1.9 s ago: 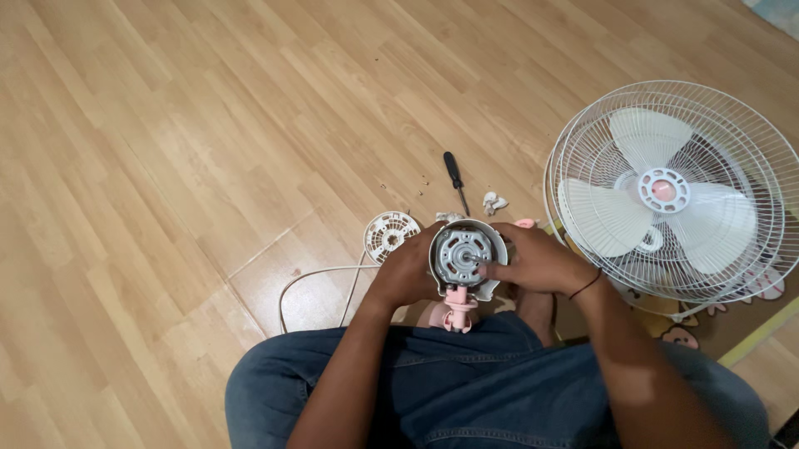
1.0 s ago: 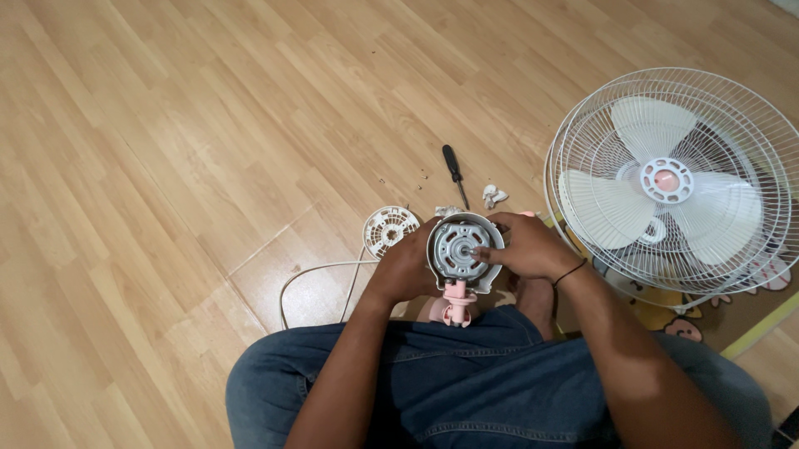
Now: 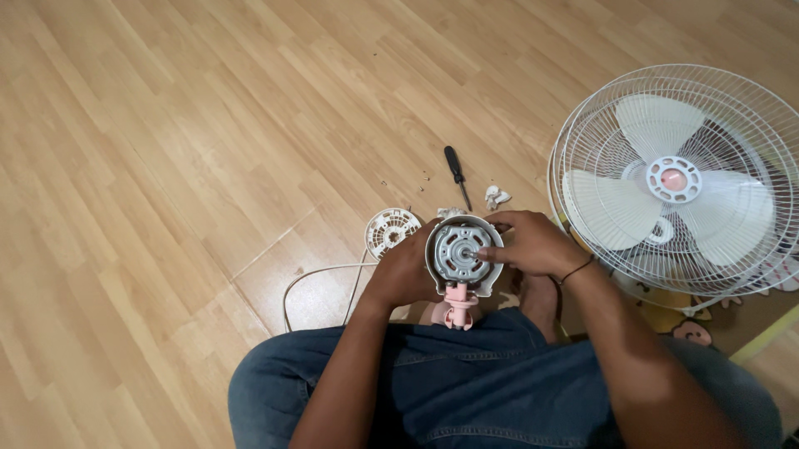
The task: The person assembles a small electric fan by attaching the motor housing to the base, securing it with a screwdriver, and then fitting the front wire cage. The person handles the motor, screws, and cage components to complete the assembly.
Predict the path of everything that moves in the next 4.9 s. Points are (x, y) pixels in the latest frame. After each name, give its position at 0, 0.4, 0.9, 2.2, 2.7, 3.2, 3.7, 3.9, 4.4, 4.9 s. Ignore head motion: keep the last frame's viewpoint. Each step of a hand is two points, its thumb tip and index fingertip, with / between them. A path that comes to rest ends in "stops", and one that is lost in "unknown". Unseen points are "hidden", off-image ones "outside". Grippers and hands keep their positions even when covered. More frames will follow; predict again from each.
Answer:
fan motor in white housing with pink neck: (463, 254) (461, 248) (466, 237) (466, 242) (462, 255) (460, 267) (462, 271) (477, 273) (484, 277) (490, 281)
white round vented motor cover: (393, 234) (393, 234) (393, 234) (393, 234) (393, 234) (397, 235) (404, 247) (446, 245) (446, 261) (455, 281)
left hand: (456, 295)/(447, 221) (453, 289)/(442, 221) (443, 307)/(433, 219) (429, 262)/(443, 229) (378, 223)/(355, 202) (376, 230)/(370, 224) (407, 241)/(397, 220) (471, 264)/(455, 238) (509, 262)/(503, 245) (453, 263)/(435, 236)
right hand: (479, 256)/(485, 223) (490, 261)/(482, 225) (497, 259)/(487, 218) (493, 308)/(472, 209) (478, 312)/(464, 215) (474, 314)/(461, 214) (486, 310)/(460, 213) (486, 306)/(463, 215) (482, 287)/(474, 224) (495, 306)/(475, 222)

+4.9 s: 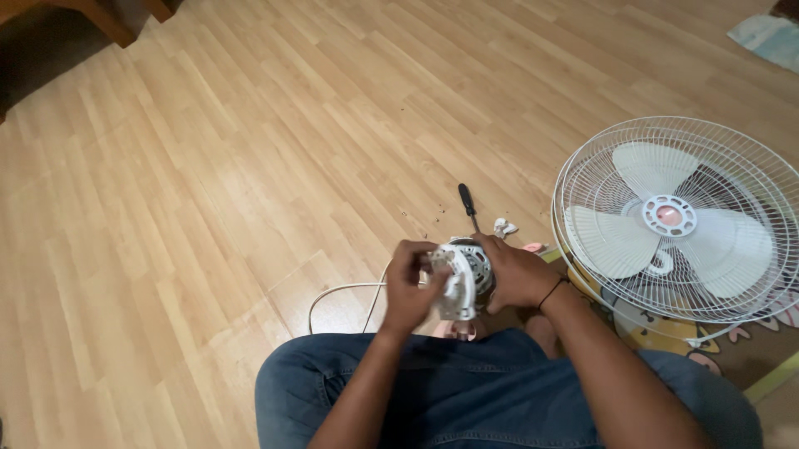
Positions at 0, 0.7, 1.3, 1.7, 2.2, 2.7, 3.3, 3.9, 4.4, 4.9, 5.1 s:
fan motor in white housing with pink neck: (478, 271) (461, 263) (455, 284) (455, 284) (455, 284) (455, 284) (455, 284) (455, 284) (455, 284) (446, 277) (448, 277)
white round vented motor cover: (454, 281) (412, 301) (410, 224) (453, 233) (469, 231) (470, 257) stops
left hand: (451, 264)/(437, 241) (416, 292)/(396, 271) (379, 220)/(389, 207) (441, 213)/(435, 202) (438, 233)/(441, 226) (443, 250)/(443, 250) (442, 255)/(437, 253) (443, 256)/(437, 253) (435, 248)/(426, 234) (445, 302)/(445, 228) (448, 299)/(446, 228)
right hand: (493, 312)/(476, 237) (490, 307)/(486, 222) (507, 226)/(508, 223) (482, 222)/(468, 224) (506, 218)/(497, 227) (501, 253)/(500, 252) (493, 259)/(496, 254) (490, 260)/(494, 256) (491, 259)/(505, 236) (480, 255)/(492, 273) (484, 255)/(489, 268)

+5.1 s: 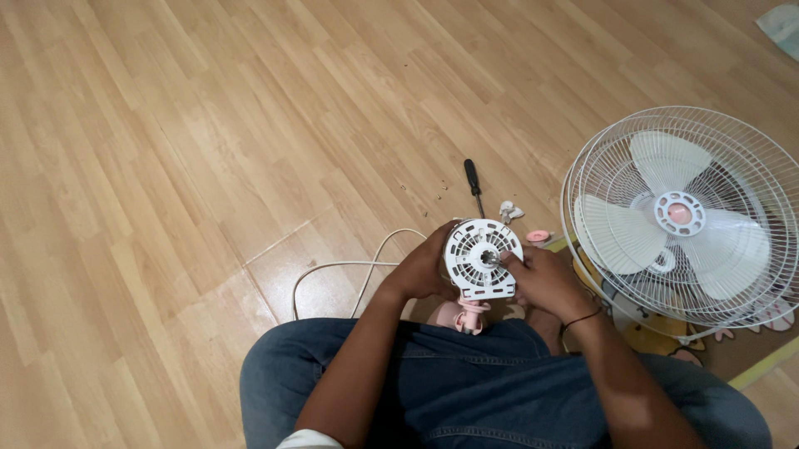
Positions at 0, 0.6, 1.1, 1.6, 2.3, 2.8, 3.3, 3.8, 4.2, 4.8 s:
fan motor in white housing with pink neck: (477, 287) (473, 285) (479, 284) (477, 283) (469, 268) (467, 247) (460, 250) (457, 256) (457, 259) (476, 261)
left hand: (457, 298)/(460, 221) (464, 301)/(474, 235) (470, 297)/(469, 225) (439, 274)/(461, 231) (448, 225)/(464, 216) (477, 267)/(468, 211) (477, 257)/(469, 215) (480, 262)/(469, 218) stops
right hand: (501, 255)/(503, 268) (504, 257)/(521, 252) (511, 251)/(502, 242) (507, 252)/(506, 241) (511, 250)/(511, 240) (520, 249)/(522, 247) (485, 296)/(503, 206) (475, 298)/(499, 208) (476, 303)/(503, 209) (490, 273)/(502, 217)

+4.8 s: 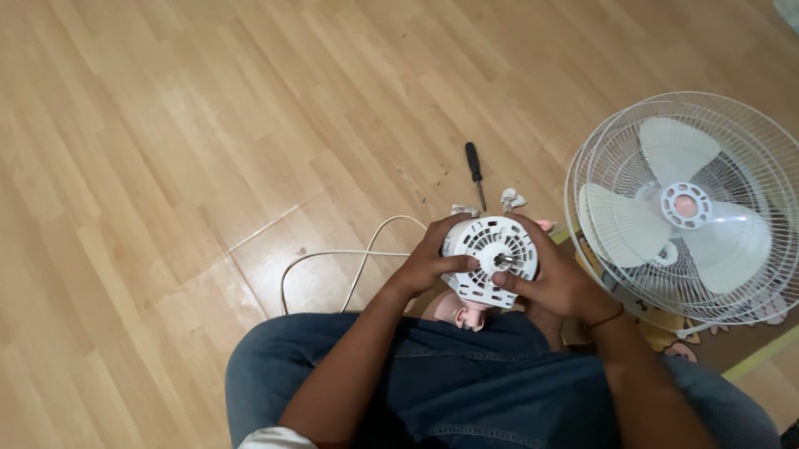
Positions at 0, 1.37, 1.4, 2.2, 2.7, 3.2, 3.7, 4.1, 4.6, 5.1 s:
fan motor in white housing with pink neck: (481, 272) (471, 275) (472, 274) (481, 275) (491, 280) (495, 283) (490, 278) (485, 275) (475, 270) (473, 272)
white round vented motor cover: (494, 259) (474, 251) (476, 250) (488, 247) (497, 254) (501, 255) (497, 252) (492, 250) (480, 245) (479, 246)
left hand: (473, 263)/(469, 217) (452, 251)/(467, 244) (453, 251)/(468, 244) (477, 264)/(473, 228) (491, 308)/(478, 209) (495, 303)/(495, 211) (500, 286)/(492, 209) (495, 288)/(489, 210) (490, 285)/(469, 203) (474, 264)/(468, 220)
right hand: (491, 278)/(504, 216) (501, 284)/(492, 279) (501, 284)/(493, 283) (493, 301)/(540, 234) (500, 306)/(537, 229) (504, 307)/(539, 230) (499, 301)/(541, 233) (502, 299)/(509, 250) (494, 270)/(477, 264) (497, 273)/(485, 269)

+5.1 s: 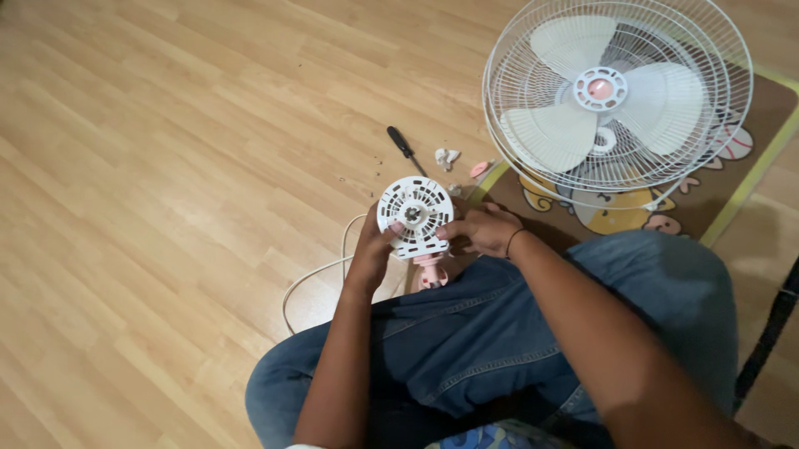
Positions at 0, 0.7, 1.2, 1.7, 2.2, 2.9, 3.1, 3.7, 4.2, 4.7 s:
fan motor in white housing with pink neck: (421, 239) (421, 244) (419, 236) (418, 234) (419, 233) (424, 229) (421, 227) stops
left hand: (408, 232)/(396, 199) (394, 227)/(407, 206) (411, 237)/(398, 198) (412, 241)/(396, 200) (406, 229)/(398, 200) (398, 213)/(399, 189) stops
right hand: (439, 230)/(437, 232) (437, 235)/(432, 237) (407, 255)/(416, 224) (408, 257)/(408, 230) (406, 257)/(409, 234) (415, 179)/(409, 186) (401, 190)/(395, 191) (401, 194)/(399, 190) (403, 195)/(404, 189) (420, 163)/(415, 183)

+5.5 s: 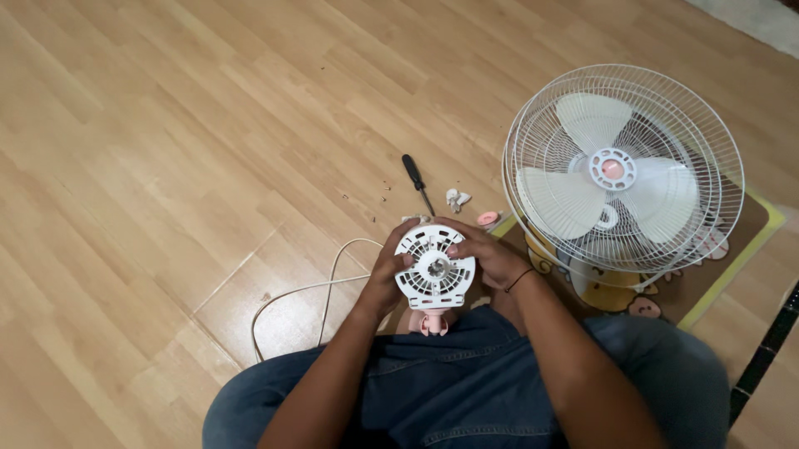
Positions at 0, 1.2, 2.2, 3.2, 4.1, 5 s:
fan motor in white housing with pink neck: (434, 278) (433, 280) (434, 281) (430, 277) (422, 244) (431, 259)
left hand: (408, 258)/(418, 223) (409, 238)/(431, 225) (440, 230)/(439, 234) (404, 247)/(408, 217) (418, 244)/(415, 207) (417, 232)/(416, 216)
right hand: (451, 250)/(432, 224) (447, 248)/(432, 231) (459, 252)/(426, 225) (459, 256)/(424, 222) (421, 233)/(407, 214) (446, 207)/(441, 222)

